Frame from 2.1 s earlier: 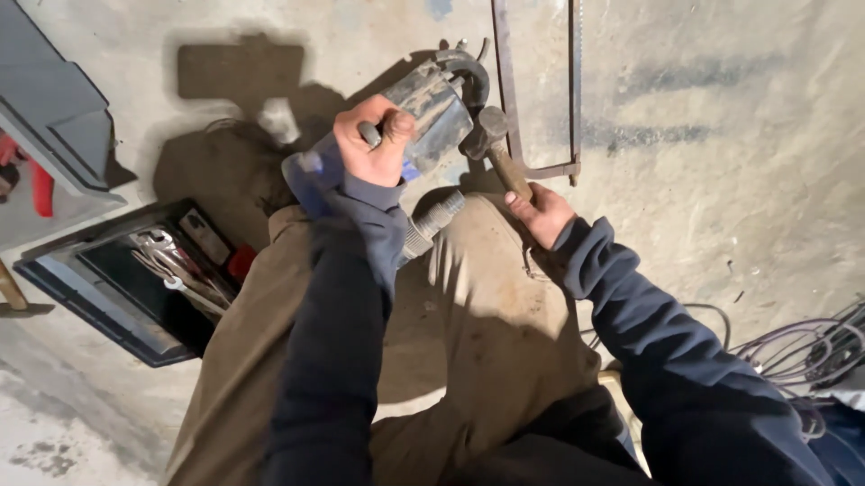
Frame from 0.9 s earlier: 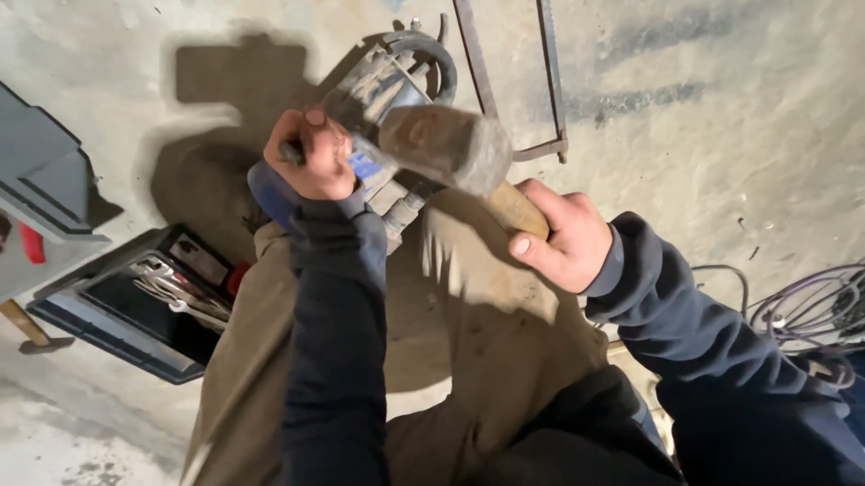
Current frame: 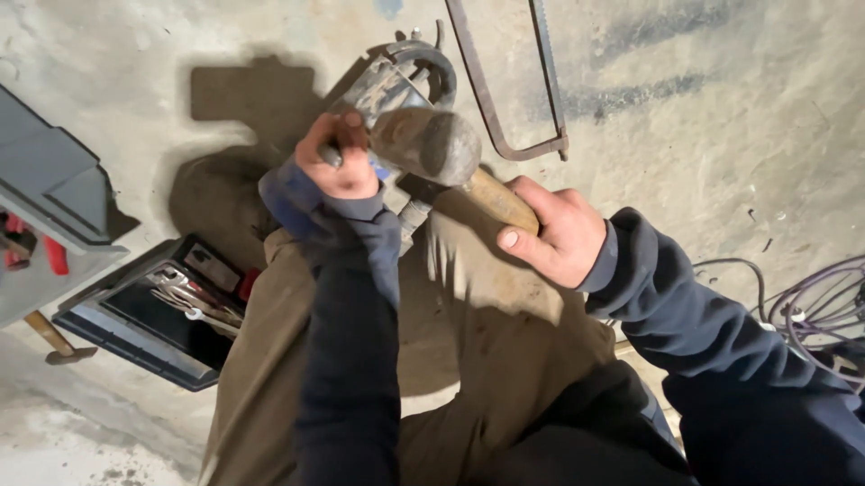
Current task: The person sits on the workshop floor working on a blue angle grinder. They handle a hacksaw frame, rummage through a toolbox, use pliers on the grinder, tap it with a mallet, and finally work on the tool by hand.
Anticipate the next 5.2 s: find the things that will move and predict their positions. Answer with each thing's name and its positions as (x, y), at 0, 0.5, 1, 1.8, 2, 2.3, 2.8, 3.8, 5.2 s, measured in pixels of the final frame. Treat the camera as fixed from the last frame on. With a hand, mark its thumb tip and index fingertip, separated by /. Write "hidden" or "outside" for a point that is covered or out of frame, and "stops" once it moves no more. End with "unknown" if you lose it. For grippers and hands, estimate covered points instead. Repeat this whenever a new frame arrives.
wooden-handled lump hammer: (476, 182) (419, 195) (491, 194) (587, 192) (581, 192) (586, 188) (579, 190) (483, 203) hidden
dark steel chisel: (331, 154) (349, 132) (366, 111) (310, 140) (255, 154) (226, 165) (281, 166) (348, 203) (341, 211)
left hand: (347, 116)/(348, 136) (354, 108)/(364, 133) (371, 86)/(365, 84) (324, 101)/(341, 119) (263, 113)/(291, 136) (226, 123)/(260, 145) (287, 125)/(314, 143) (354, 168)/(373, 170) (338, 178)/(361, 179)
right hand: (499, 239)/(504, 210) (450, 238)/(467, 211) (780, 4)/outside (583, 231)/(584, 250) (576, 222)/(578, 242) (578, 215)/(579, 234) (572, 219)/(574, 238) (498, 264)/(501, 233) outside/(353, 467)

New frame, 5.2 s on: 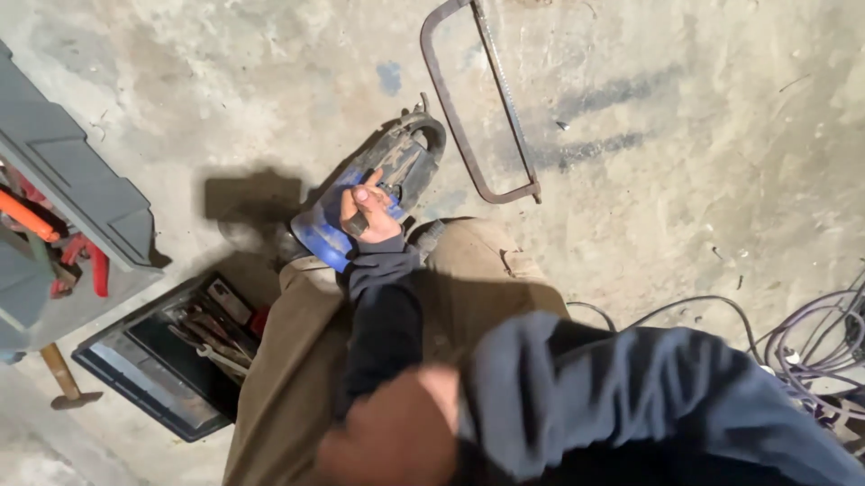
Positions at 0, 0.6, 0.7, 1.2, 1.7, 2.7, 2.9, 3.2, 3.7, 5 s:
wooden-handled lump hammer: hidden (403, 325) (411, 321) (562, 190) (609, 179) stops
dark steel chisel: (358, 223) (368, 222) (364, 220) (299, 202) (320, 194) (336, 200) (349, 198) (372, 182) (405, 197) (422, 212)
left hand: (359, 192)/(375, 200) (379, 190)/(389, 195) (382, 189)/(387, 191) (298, 185)/(309, 192) (298, 162)/(320, 165) (318, 163)/(332, 179) (322, 160)/(336, 179) (359, 169)/(375, 188) (425, 181)/(420, 192) (447, 197)/(433, 201)
right hand: (371, 441)/(366, 418) (438, 353)/(459, 326) (447, 350)/(462, 322) (567, 222)/(565, 237) (612, 195)/(592, 214) (587, 191)/(581, 209) stops

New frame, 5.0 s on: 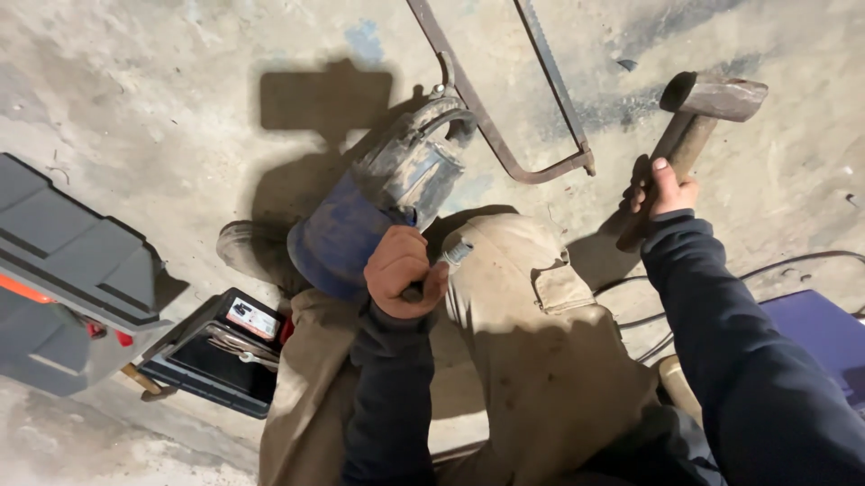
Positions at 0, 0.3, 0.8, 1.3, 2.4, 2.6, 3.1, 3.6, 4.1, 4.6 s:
wooden-handled lump hammer: (687, 139) (687, 139) (684, 143) (689, 139) (570, 218) (698, 215) (627, 160) (688, 201) (681, 133) (667, 134)
dark steel chisel: (412, 289) (487, 275) (441, 164) (459, 176) (476, 192) (479, 194) (435, 169) (313, 130) (290, 126) (289, 115)
left hand: (444, 260)/(425, 272) (516, 257)/(508, 252) (477, 155)/(482, 152) (490, 160)/(512, 159) (515, 208)/(516, 175) (500, 193)/(524, 155) (502, 177)/(501, 154) (368, 116)/(364, 82) (295, 125)/(282, 96) (293, 132)/(279, 93)
right hand: (659, 158)/(648, 175) (659, 158)/(648, 175) (657, 158)/(647, 176) (662, 158)/(650, 177) (563, 270)/(578, 248) (680, 276)/(688, 244) (621, 253)/(630, 257) (661, 237)/(672, 247) (665, 169)/(698, 153) (654, 169)/(689, 143)

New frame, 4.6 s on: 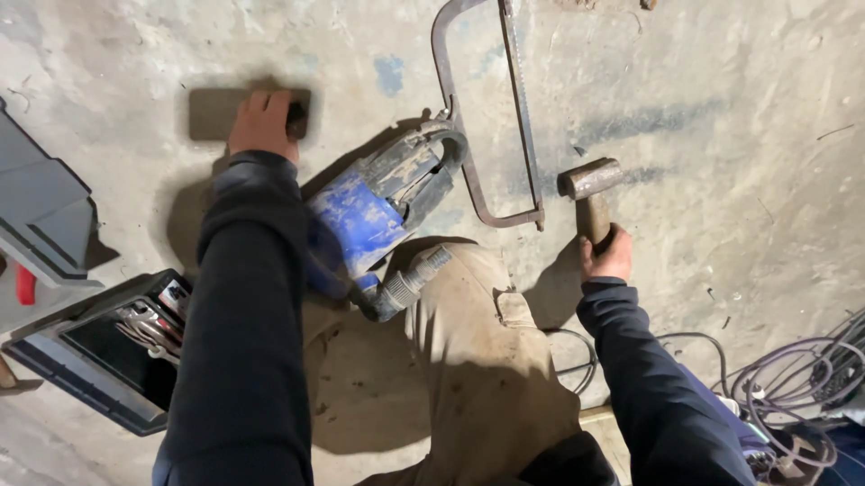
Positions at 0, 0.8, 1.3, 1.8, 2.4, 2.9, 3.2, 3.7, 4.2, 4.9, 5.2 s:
blue and black motor unit: (374, 205) (419, 191) (405, 195) (362, 193) (322, 150) (364, 146) (398, 154) (400, 157) (401, 154) (374, 203) (348, 192)
dark steel chisel: (295, 116) (269, 120) (269, 120) (269, 120) (269, 120) (269, 120) (269, 120) (269, 120) (269, 120) (295, 127) (287, 126)
left hand: (292, 132)/(291, 95) (456, 141)/(431, 107) (447, 133)/(422, 112) (352, 170)/(328, 143) (310, 142)/(271, 119) (374, 95)/(338, 66) (415, 108)/(386, 79) (420, 115)/(384, 89) (423, 119)/(393, 91) (292, 145)/(279, 105) (289, 127)/(279, 94)
right hand: (583, 238)/(610, 223) (516, 226)/(529, 199) (433, 202)/(414, 168) (398, 224)/(437, 135) (306, 172)/(365, 55) (361, 132)/(410, 79) (401, 148)/(441, 121) (427, 139)/(437, 152) (432, 147)/(437, 145) (460, 142)/(450, 135) (608, 174)/(603, 159)

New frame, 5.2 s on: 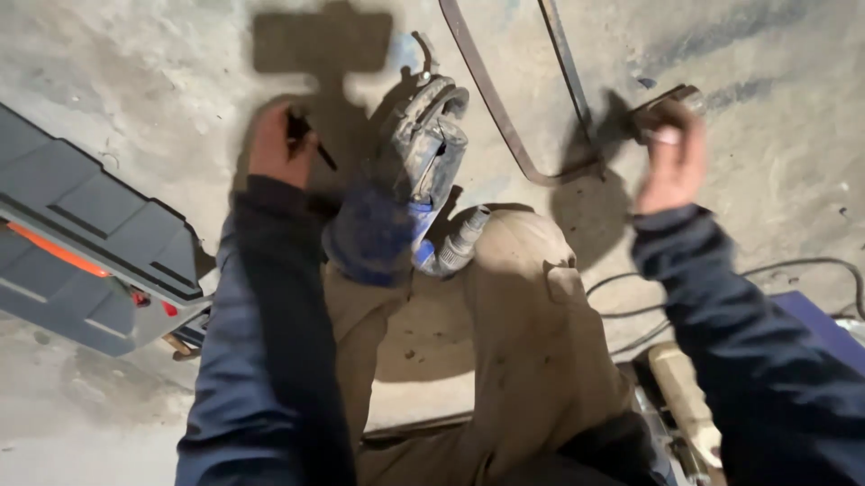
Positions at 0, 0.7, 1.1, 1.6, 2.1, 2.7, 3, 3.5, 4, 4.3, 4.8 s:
blue and black motor unit: (403, 186) (403, 186) (403, 186) (403, 186) (403, 186) (403, 186) (403, 186) (403, 186) (403, 186) (409, 167) (411, 169)
wooden-handled lump hammer: (668, 128) (668, 156) (668, 159) (661, 159) (564, 318) (440, 311) (402, 340) (405, 319) (624, 266) (663, 219) (658, 179)
dark steel chisel: (308, 138) (424, 191) (426, 173) (448, 173) (459, 179) (437, 179) (435, 179) (432, 178) (429, 178) (424, 171) (424, 171)
left hand: (311, 137)/(292, 106) (421, 203)/(437, 179) (421, 182)/(435, 153) (459, 167)/(461, 157) (458, 174)/(455, 166) (440, 155)/(431, 142) (434, 151)/(426, 136) (452, 149)/(450, 140) (441, 181)/(430, 152) (395, 152)/(381, 118) (410, 163)/(363, 125)
right hand: (669, 129)/(665, 105) (648, 163)/(689, 150) (648, 163)/(687, 151) (648, 168)/(683, 153) (575, 282)/(573, 251) (502, 255)/(517, 214) (503, 256)/(518, 206) (556, 234)/(569, 199) (653, 203)/(650, 202) (658, 188)/(655, 194) (663, 171)/(671, 175)

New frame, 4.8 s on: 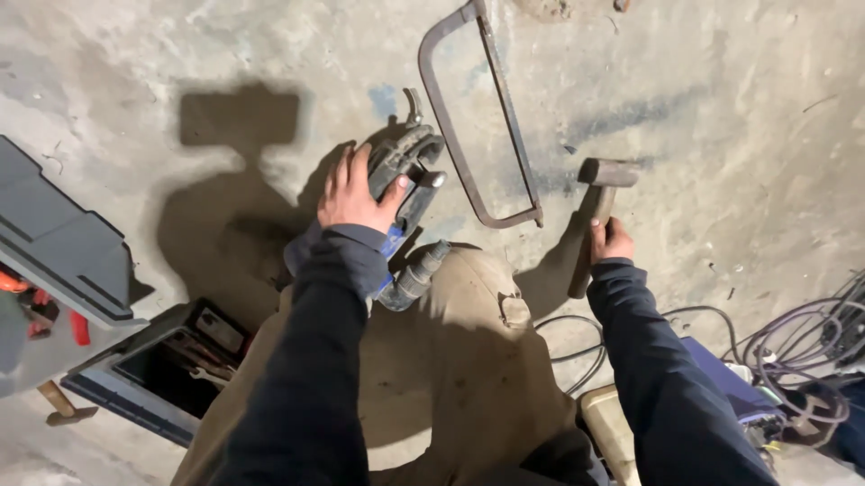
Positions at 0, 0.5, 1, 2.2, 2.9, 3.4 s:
blue and black motor unit: (385, 203) (386, 210) (401, 203) (410, 217) stops
wooden-handled lump hammer: (600, 207) (477, 118) stops
dark steel chisel: (423, 181) (423, 181) (444, 189) hidden (442, 181) hidden
left hand: (403, 179)/(365, 143) (402, 175)/(356, 146) (391, 217)/(337, 164) (404, 215)/(351, 162) stops
right hand: (594, 218)/(599, 224) (468, 166)/(494, 171) (462, 206)/(476, 205) (468, 221)/(482, 211) (458, 195)/(477, 189) (444, 180)/(454, 175)

